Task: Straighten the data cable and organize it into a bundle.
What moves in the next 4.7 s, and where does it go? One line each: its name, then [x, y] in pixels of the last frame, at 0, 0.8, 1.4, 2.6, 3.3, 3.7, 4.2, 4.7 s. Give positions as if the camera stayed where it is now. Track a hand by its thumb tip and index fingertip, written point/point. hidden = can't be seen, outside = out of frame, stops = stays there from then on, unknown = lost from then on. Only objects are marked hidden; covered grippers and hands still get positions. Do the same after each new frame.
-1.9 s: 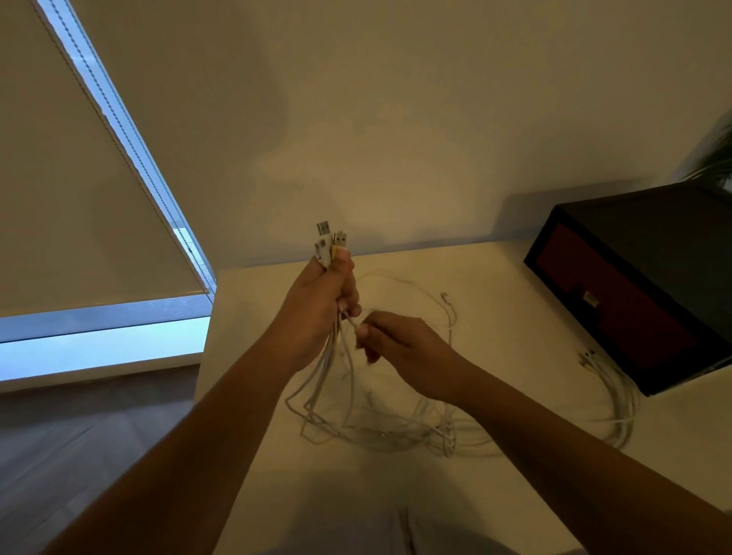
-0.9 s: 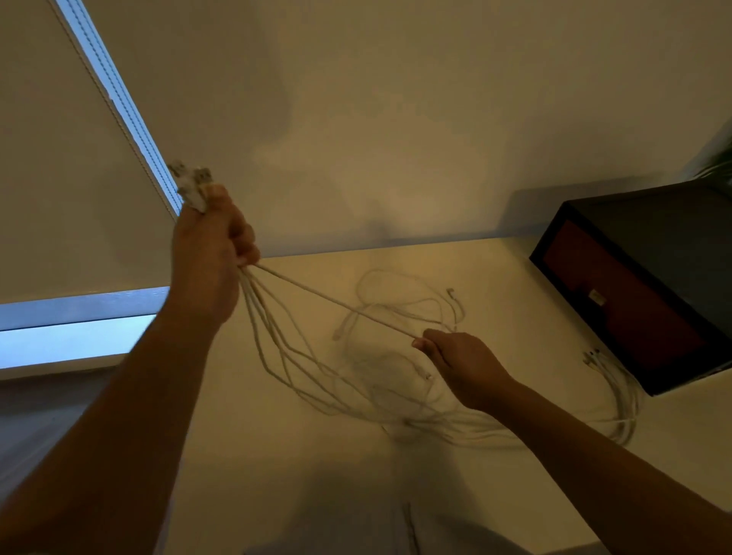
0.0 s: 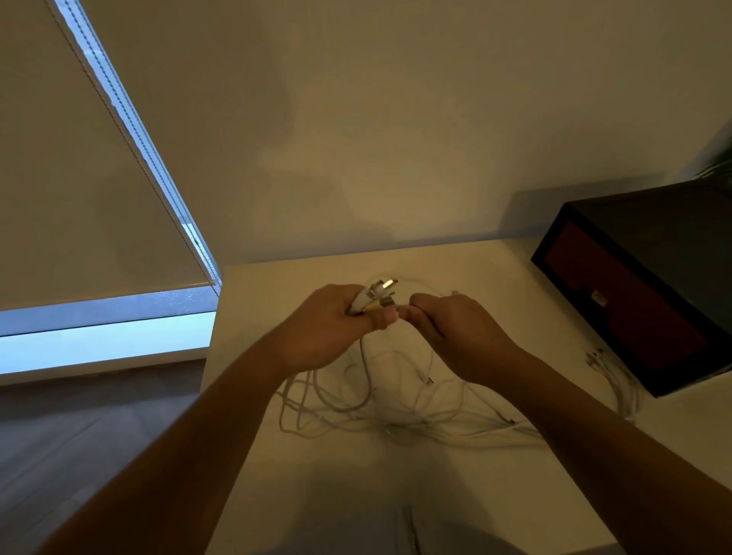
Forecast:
bundle of white data cables: [315, 395] [293, 373] [287, 365] [285, 367] [265, 356] [274, 371] [299, 373] [284, 386]
left hand: [396, 312]/[384, 327] [315, 232]/[310, 254] [290, 217]/[291, 239] [290, 224]/[287, 241] [224, 199]/[227, 223] [260, 222]/[259, 244] [335, 243]/[332, 264] [334, 270]/[324, 287]
right hand: [402, 306]/[419, 328] [418, 349]/[418, 356] [449, 337]/[440, 335] [442, 291]/[457, 318] [500, 266]/[509, 300] [514, 256]/[520, 280] [365, 294]/[358, 276] [454, 236]/[452, 267]

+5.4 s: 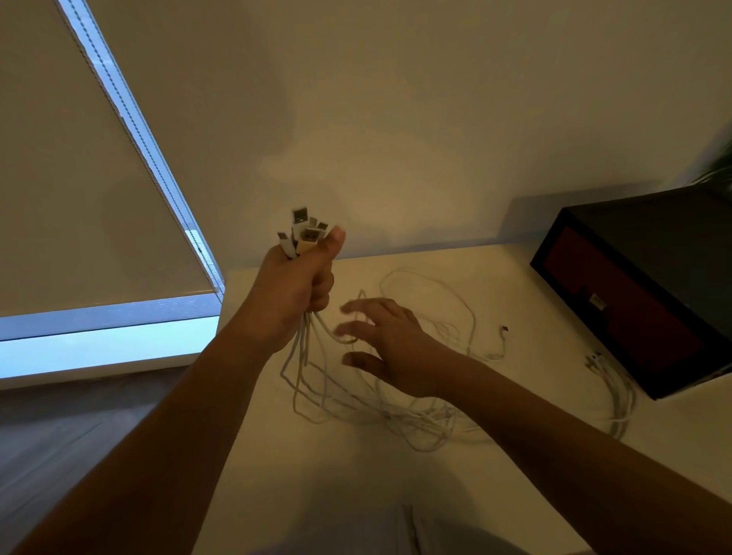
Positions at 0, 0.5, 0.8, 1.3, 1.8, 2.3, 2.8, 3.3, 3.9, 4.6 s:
bundle of white data cables: [311, 372] [301, 371] [288, 362] [290, 361] [327, 388] [299, 366] [286, 357] [281, 364] [329, 390] [330, 390]
left hand: [340, 230]/[307, 264] [272, 203]/[267, 248] [208, 183]/[207, 237] [232, 188]/[228, 236] [405, 300]/[398, 324] [319, 247]/[325, 259] [274, 214]/[280, 241] [270, 222]/[272, 248] [393, 297]/[405, 278] [360, 303]/[368, 316]
right hand: [343, 356]/[335, 332] [402, 329]/[426, 353] [441, 332]/[460, 356] [475, 341]/[491, 367] [412, 307]/[438, 328] [462, 310]/[480, 333] [491, 322]/[497, 346] [511, 335]/[518, 361] [433, 335]/[457, 358] [434, 325]/[465, 346]

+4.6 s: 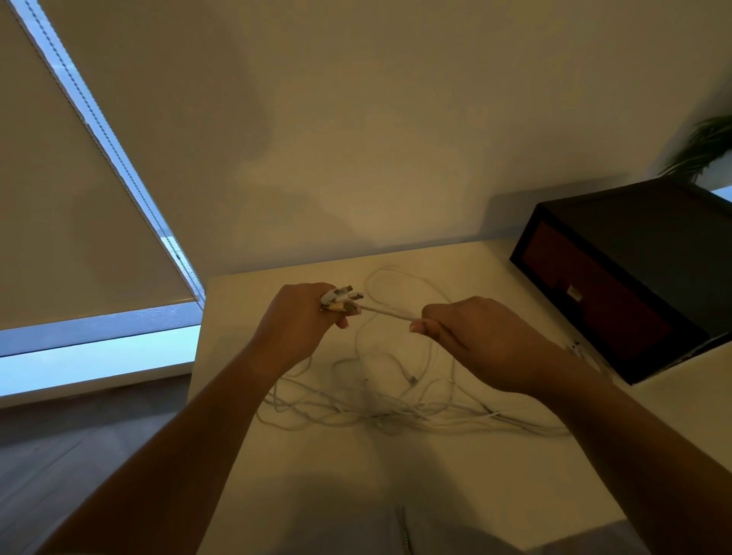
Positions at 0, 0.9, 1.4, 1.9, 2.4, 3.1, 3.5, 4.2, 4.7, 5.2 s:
left hand: [342, 306]/[351, 318] [353, 311]/[369, 316] [332, 305]/[346, 313] [368, 317]/[384, 311] [348, 307]/[353, 311] [303, 275]/[307, 280] [321, 280]/[330, 278] [309, 270]/[316, 270] [321, 284]/[326, 285] [329, 293]/[333, 293]
right hand: [415, 325]/[446, 344] [401, 315]/[402, 316] [394, 325]/[387, 333] [411, 317]/[403, 337] [400, 308]/[398, 330] [445, 342]/[459, 371] [448, 366]/[460, 392] [454, 363]/[458, 388] [428, 381]/[419, 375] [441, 300]/[413, 342]

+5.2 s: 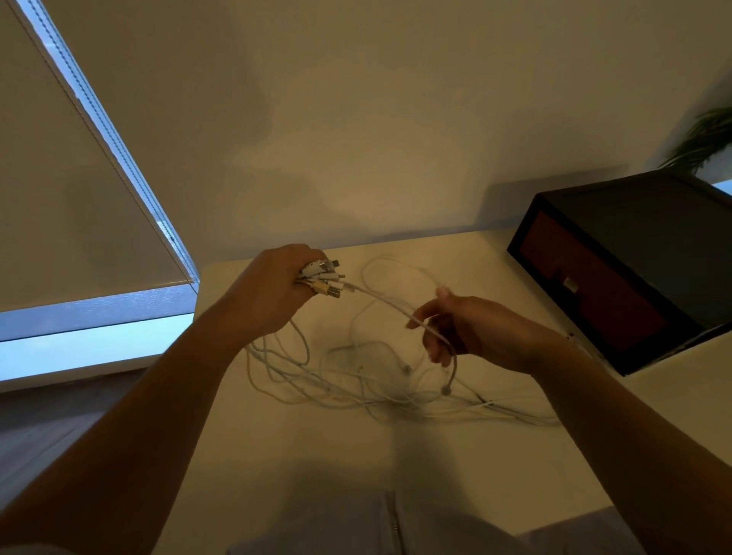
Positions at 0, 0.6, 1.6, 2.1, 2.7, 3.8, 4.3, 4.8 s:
bundle of white data cables: [303, 375] [303, 370] [303, 374] [304, 375] [298, 376] [290, 349] [300, 312] [316, 296]
left hand: [323, 280]/[327, 280] [307, 262]/[319, 256] [319, 268]/[327, 269] [316, 274]/[324, 270] [299, 280]/[301, 282] [261, 177]/[257, 232] [278, 163]/[258, 223] [195, 112]/[196, 181]
right hand: [436, 289]/[408, 330] [412, 334]/[432, 364] [431, 366]/[436, 383] [439, 373]/[446, 386] [467, 365]/[456, 366] [327, 348]/[323, 293] [284, 333]/[289, 337] [324, 318]/[346, 333]

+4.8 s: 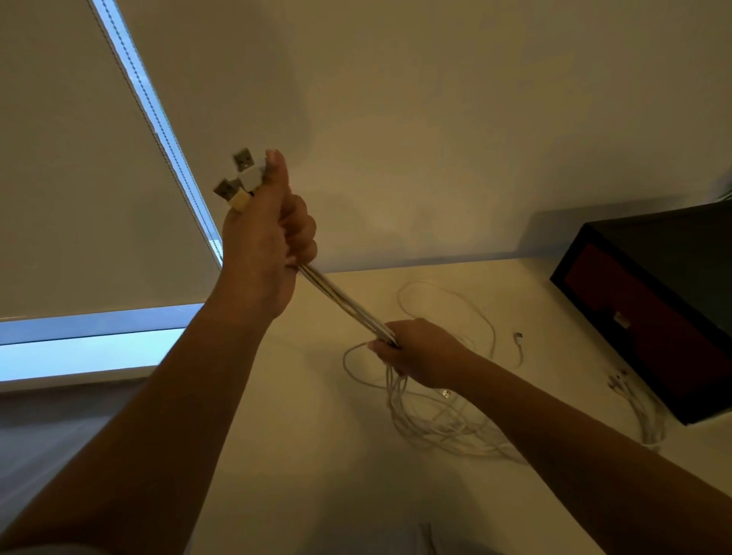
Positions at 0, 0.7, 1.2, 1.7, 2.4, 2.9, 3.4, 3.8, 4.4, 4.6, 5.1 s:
bundle of white data cables: [366, 320] [357, 312] [350, 313] [389, 367] [441, 296] [405, 232] [424, 241] [402, 234] [385, 239] [379, 233] [375, 242]
left hand: [275, 151]/[271, 212] [207, 134]/[210, 199] [157, 130]/[170, 181] [394, 291]/[402, 294] [417, 289]/[405, 300] [348, 233]/[355, 232] [378, 245]/[396, 246] [357, 229]/[367, 232] [300, 204]/[308, 212] [282, 193]/[292, 201] [267, 195]/[278, 203]
right hand: [368, 341]/[389, 357] [414, 354]/[433, 371] [439, 387]/[457, 391] [456, 370]/[469, 376] [478, 328]/[496, 339] [520, 303]/[513, 316] [464, 342]/[478, 268] [439, 294]/[451, 316] [504, 324]/[524, 347] [523, 333]/[535, 359] [536, 344]/[553, 362]

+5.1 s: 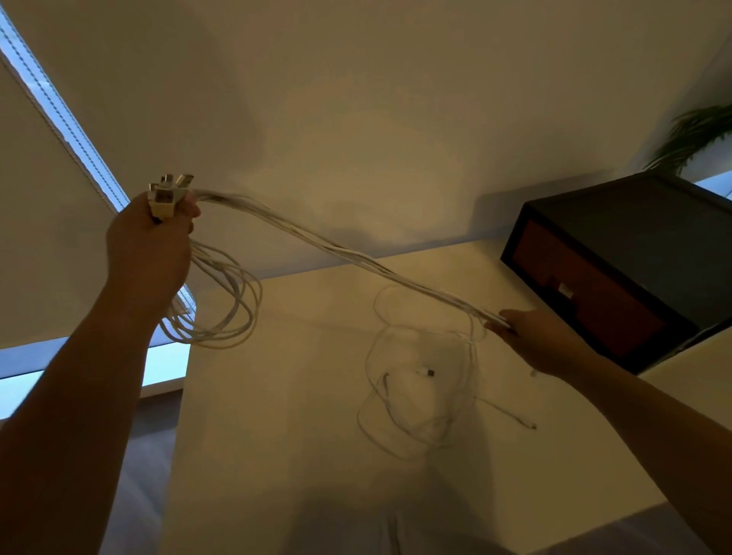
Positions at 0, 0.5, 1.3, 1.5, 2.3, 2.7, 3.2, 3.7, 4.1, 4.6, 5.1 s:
bundle of white data cables: [315, 240] [336, 280] [370, 403] [374, 449] [380, 427] [388, 414] [394, 438] [396, 436] [403, 429] [474, 429] [498, 424]
left hand: [188, 201]/[199, 209] [214, 234]/[238, 228] [292, 356]/[279, 371] [294, 411]/[284, 422] [313, 399]/[294, 412] [326, 396]/[308, 410] [330, 412]/[318, 427] [332, 411]/[320, 426] [352, 371]/[354, 370] [520, 390]/[510, 387] [512, 358]/[522, 368]
right hand: [485, 324]/[503, 339] [523, 387]/[510, 374] [569, 427]/[548, 410] [581, 423]/[561, 398] [531, 425]/[519, 418] [536, 401]/[528, 387] [550, 407]/[549, 395] [584, 433]/[585, 433] [553, 407]/[553, 416] [523, 366]/[523, 386] [572, 394]/[539, 380]

